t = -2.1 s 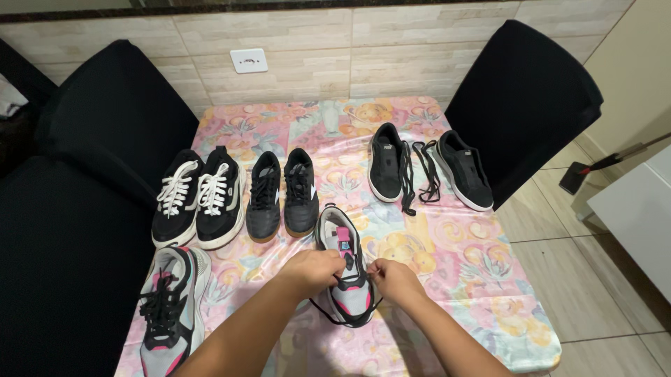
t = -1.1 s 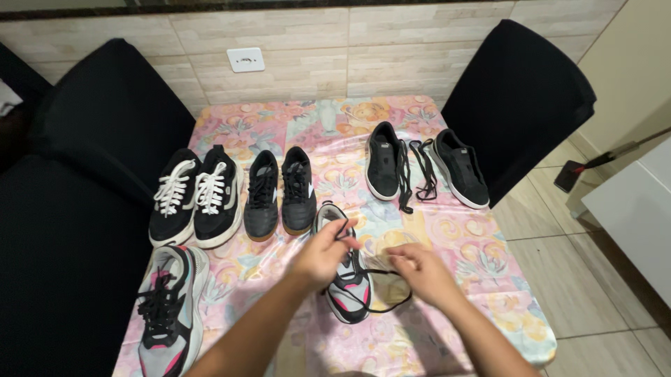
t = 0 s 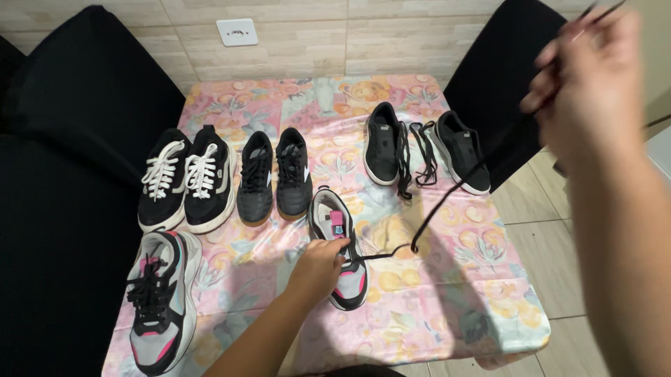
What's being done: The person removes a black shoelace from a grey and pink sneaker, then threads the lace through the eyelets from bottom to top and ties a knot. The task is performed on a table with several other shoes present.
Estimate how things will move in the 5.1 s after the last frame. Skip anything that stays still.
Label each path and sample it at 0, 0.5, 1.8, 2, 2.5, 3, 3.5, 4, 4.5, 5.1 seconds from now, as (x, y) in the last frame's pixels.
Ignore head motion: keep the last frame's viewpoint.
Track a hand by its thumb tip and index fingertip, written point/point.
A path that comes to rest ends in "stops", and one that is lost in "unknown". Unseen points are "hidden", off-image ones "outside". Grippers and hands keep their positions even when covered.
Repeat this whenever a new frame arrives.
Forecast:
black shoelace: (419, 239) (451, 205) (278, 253) (224, 240) (229, 254) (322, 206) (355, 178) (370, 205) (363, 202) (343, 142)
left hand: (342, 260)/(346, 240) (338, 266)/(343, 256) (70, 169)/(74, 165) outside outside (329, 125)/(333, 121) (393, 22)/(386, 19) (383, 128)/(384, 120) (380, 123)/(382, 121) (360, 10)/(365, 10)
right hand: (574, 30)/(576, 34) (638, 9)/(623, 21) (373, 254)/(378, 223) (377, 290)/(378, 265) (352, 264)/(353, 257) (365, 244)/(369, 246) (358, 254)/(371, 228) (371, 202)/(369, 199) (354, 257)/(379, 222) (317, 228)/(325, 216)

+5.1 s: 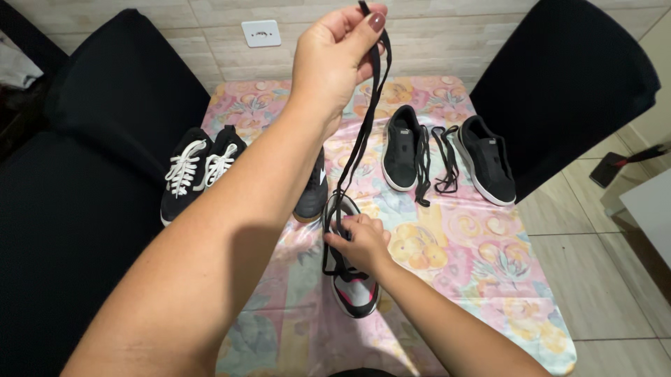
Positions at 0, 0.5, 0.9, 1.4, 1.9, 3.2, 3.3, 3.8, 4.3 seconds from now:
black shoelace: (356, 155) (357, 166) (366, 154) (372, 147) (389, 213) (433, 294) (436, 292) (434, 290) (432, 295)
left hand: (379, 17)/(384, 17) (345, 55)/(345, 57) (334, 103)/(330, 101) (322, 115)/(319, 115) (292, 148)/(297, 156) (357, 264)/(356, 260) (359, 264)/(358, 261) (362, 266)/(364, 267) (356, 270)/(357, 262)
right hand: (327, 240)/(336, 228) (353, 166)/(351, 176) (364, 116)/(355, 117) (355, 72)/(362, 76) (396, 166)/(396, 173) (366, 269)/(374, 265) (368, 268)/(373, 266) (371, 273)/(370, 266) (392, 264)/(388, 264)

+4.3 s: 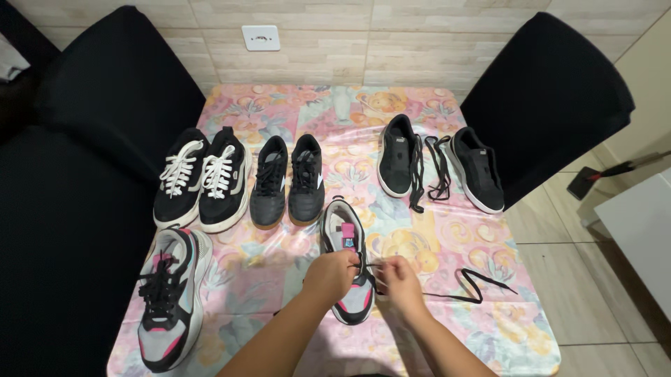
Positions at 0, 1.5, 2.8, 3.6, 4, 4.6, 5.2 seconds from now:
black shoelace: (425, 294) (427, 297) (427, 283) (404, 312) (407, 309) (404, 310) (432, 300)
left hand: (355, 268)/(356, 261) (316, 274)/(319, 264) (345, 278)/(345, 269) (352, 274)/(354, 269) (353, 274)/(354, 269) (338, 256)/(344, 254) (347, 268)/(353, 266)
right hand: (387, 264)/(383, 264) (363, 272)/(367, 267) (388, 273)/(385, 276) (366, 274)/(370, 278) (382, 285)/(374, 279) (374, 276)/(375, 269) (372, 284)/(372, 279)

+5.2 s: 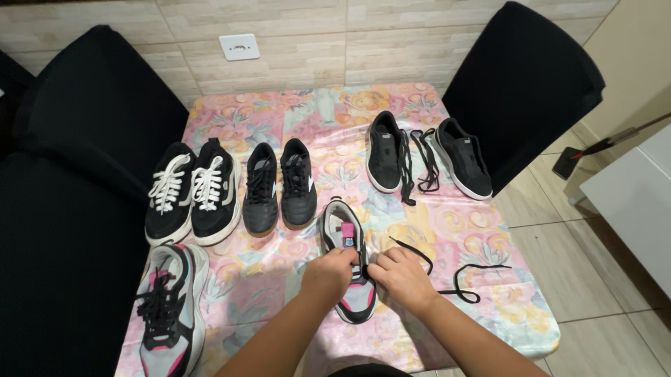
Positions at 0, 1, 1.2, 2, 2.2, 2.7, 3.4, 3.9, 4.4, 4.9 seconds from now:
black shoelace: (435, 285) (409, 297) (398, 288) (401, 287) (408, 290) (392, 277) (391, 256) (387, 257) stops
left hand: (348, 264)/(354, 261) (346, 263)/(351, 261) (338, 261)/(347, 257) (351, 278)/(353, 272) (339, 272)/(341, 266) (322, 268)/(322, 261) (335, 266)/(319, 254) (333, 267)/(323, 260) (337, 267)/(325, 259) (332, 262)/(324, 256)
right hand: (375, 277)/(374, 272) (381, 265)/(382, 262) (415, 249)/(414, 246) (527, 287)/(530, 287) (505, 269)/(509, 281) (409, 254)/(408, 251) (341, 260)/(342, 259) (341, 265)/(342, 264) stops

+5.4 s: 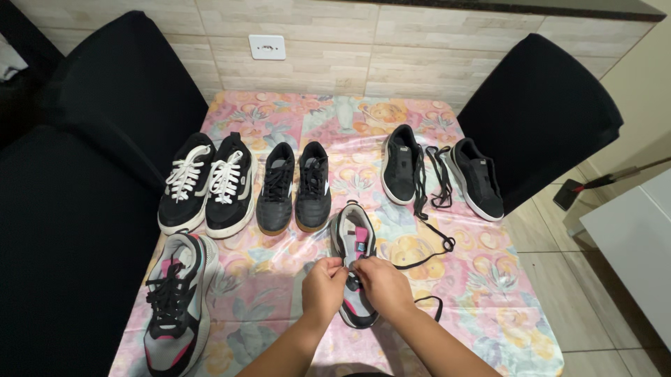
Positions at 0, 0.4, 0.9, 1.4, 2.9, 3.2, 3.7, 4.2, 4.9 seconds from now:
black shoelace: (409, 266) (408, 266) (341, 273) (341, 276) (383, 274) (382, 275) (381, 276) (373, 280) (368, 281)
left hand: (344, 269)/(338, 262) (343, 272)/(340, 263) (301, 271)/(298, 270) (306, 260)/(307, 251) (342, 274)/(336, 270) (344, 274)/(336, 275) (337, 275)/(326, 273) (344, 283)/(344, 272) (331, 271)/(331, 276)
right hand: (359, 273)/(355, 269) (354, 274)/(353, 271) (356, 276)/(357, 275) (357, 277)/(356, 274) (388, 293)/(384, 284) (377, 298)/(378, 291) (377, 288)/(380, 296) (376, 287)/(376, 277) (371, 277)/(374, 290)

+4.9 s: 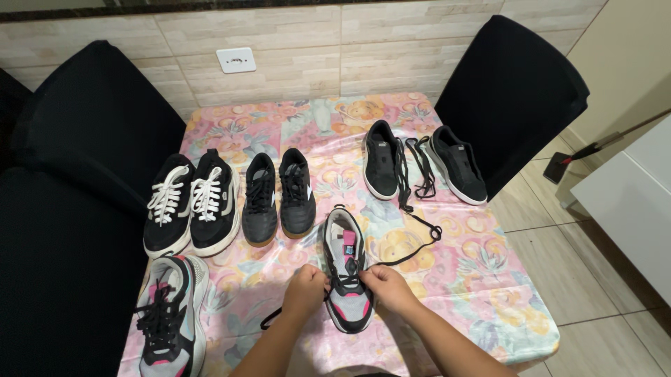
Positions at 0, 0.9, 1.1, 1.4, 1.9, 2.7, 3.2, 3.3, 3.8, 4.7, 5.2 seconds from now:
black shoelace: (356, 278) (353, 278) (346, 278) (343, 280) (339, 279) (348, 278) (353, 279) (353, 279) (353, 279) (354, 276) (403, 276)
left hand: (320, 272)/(321, 277) (326, 273)/(322, 274) (326, 273)/(323, 271) (329, 284)/(332, 276) (329, 272)/(326, 274) (318, 265)/(311, 264) (349, 250)/(341, 237) (349, 250)/(344, 238) (344, 253)/(342, 241) (324, 271)/(318, 266) (351, 237)/(338, 228)
right hand: (361, 273)/(366, 286) (358, 286)/(360, 275) (353, 280)/(347, 267) (350, 278)/(342, 272) (349, 276)/(340, 274) (370, 279)/(362, 258) (372, 280)/(360, 257) (375, 278)/(362, 256) (361, 281)/(362, 254) (374, 273)/(368, 266) (349, 277)/(345, 277)

